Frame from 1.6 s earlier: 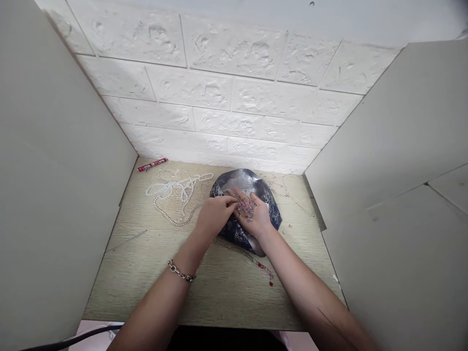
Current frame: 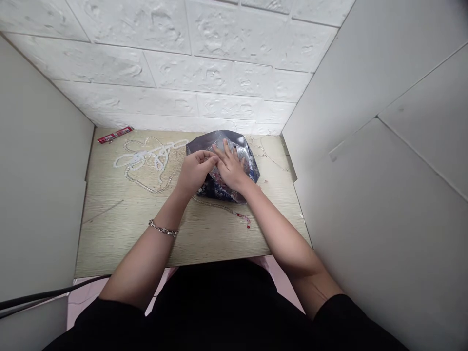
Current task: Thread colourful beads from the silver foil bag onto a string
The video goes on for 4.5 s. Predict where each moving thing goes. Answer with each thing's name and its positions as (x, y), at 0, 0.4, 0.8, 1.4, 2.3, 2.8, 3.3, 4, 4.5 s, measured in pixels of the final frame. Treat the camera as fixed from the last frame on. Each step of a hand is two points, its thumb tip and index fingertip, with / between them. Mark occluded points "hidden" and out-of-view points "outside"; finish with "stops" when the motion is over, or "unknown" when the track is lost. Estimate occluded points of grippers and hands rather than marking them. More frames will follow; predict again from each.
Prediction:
left hand: (217, 158)/(218, 160) (213, 155)/(214, 158) (211, 156)/(213, 160) (207, 155)/(213, 165) (210, 160)/(215, 161) stops
right hand: (214, 159)/(211, 146) (216, 157)/(208, 152) (214, 160)/(204, 155) (216, 159)/(216, 155) (218, 157)/(217, 153) (219, 158)/(217, 154) (220, 160)/(217, 156) stops

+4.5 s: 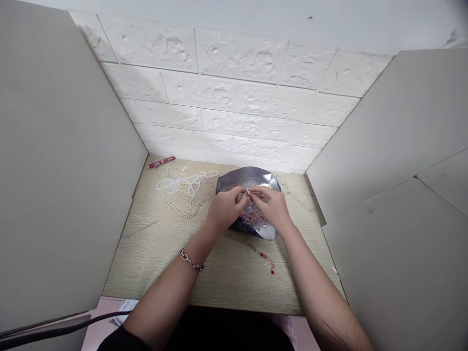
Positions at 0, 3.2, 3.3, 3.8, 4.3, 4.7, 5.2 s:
thin string with colourful beads: (258, 253) (261, 251) (257, 248) (250, 246) (249, 244) (240, 240) (239, 241)
left hand: (245, 196)/(246, 196) (260, 210)/(256, 211) (261, 207)/(257, 209) (253, 198)/(249, 203) (247, 190)/(244, 199) (246, 186)/(243, 190) (243, 184)/(242, 190)

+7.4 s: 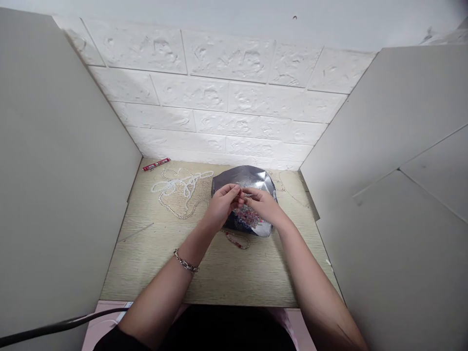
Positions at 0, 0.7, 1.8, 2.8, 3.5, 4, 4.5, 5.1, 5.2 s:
left hand: (242, 187)/(241, 193) (239, 184)/(239, 185) (237, 173)/(240, 180) (245, 185)/(245, 186) (245, 185)/(245, 187) (241, 183)/(243, 188) (243, 184)/(239, 196) (246, 186)/(246, 197) (246, 186)/(245, 197)
right hand: (244, 197)/(244, 190) (270, 181)/(270, 182) (259, 182)/(255, 184) unknown

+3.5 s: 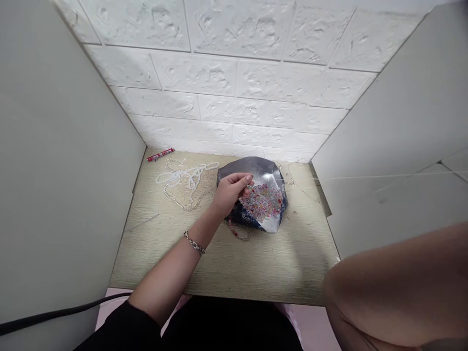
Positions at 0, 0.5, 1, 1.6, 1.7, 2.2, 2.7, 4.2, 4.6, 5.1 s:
left hand: (253, 178)/(253, 179) (249, 175)/(250, 180) (251, 176)/(246, 189) (255, 178)/(254, 190) (254, 179)/(253, 190) (252, 176)/(255, 182) stops

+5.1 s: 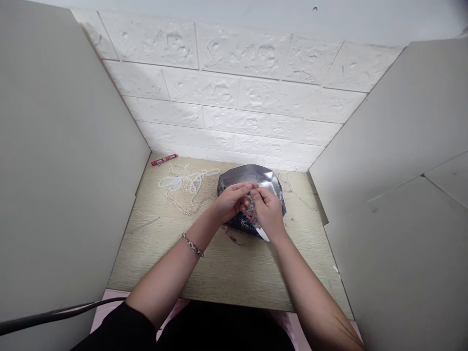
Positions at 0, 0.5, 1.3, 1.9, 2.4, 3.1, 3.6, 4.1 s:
left hand: (253, 187)/(257, 188) (254, 186)/(250, 196) (251, 184)/(252, 190) (251, 183)/(254, 190) (253, 184)/(255, 192) (229, 170)/(244, 169) (229, 171)/(252, 184) (229, 170)/(253, 186)
right hand: (252, 190)/(248, 200) (255, 187)/(249, 199) (252, 191)/(249, 197) (251, 192)/(248, 186) (249, 195)/(246, 197) (415, 79)/(386, 90) unknown

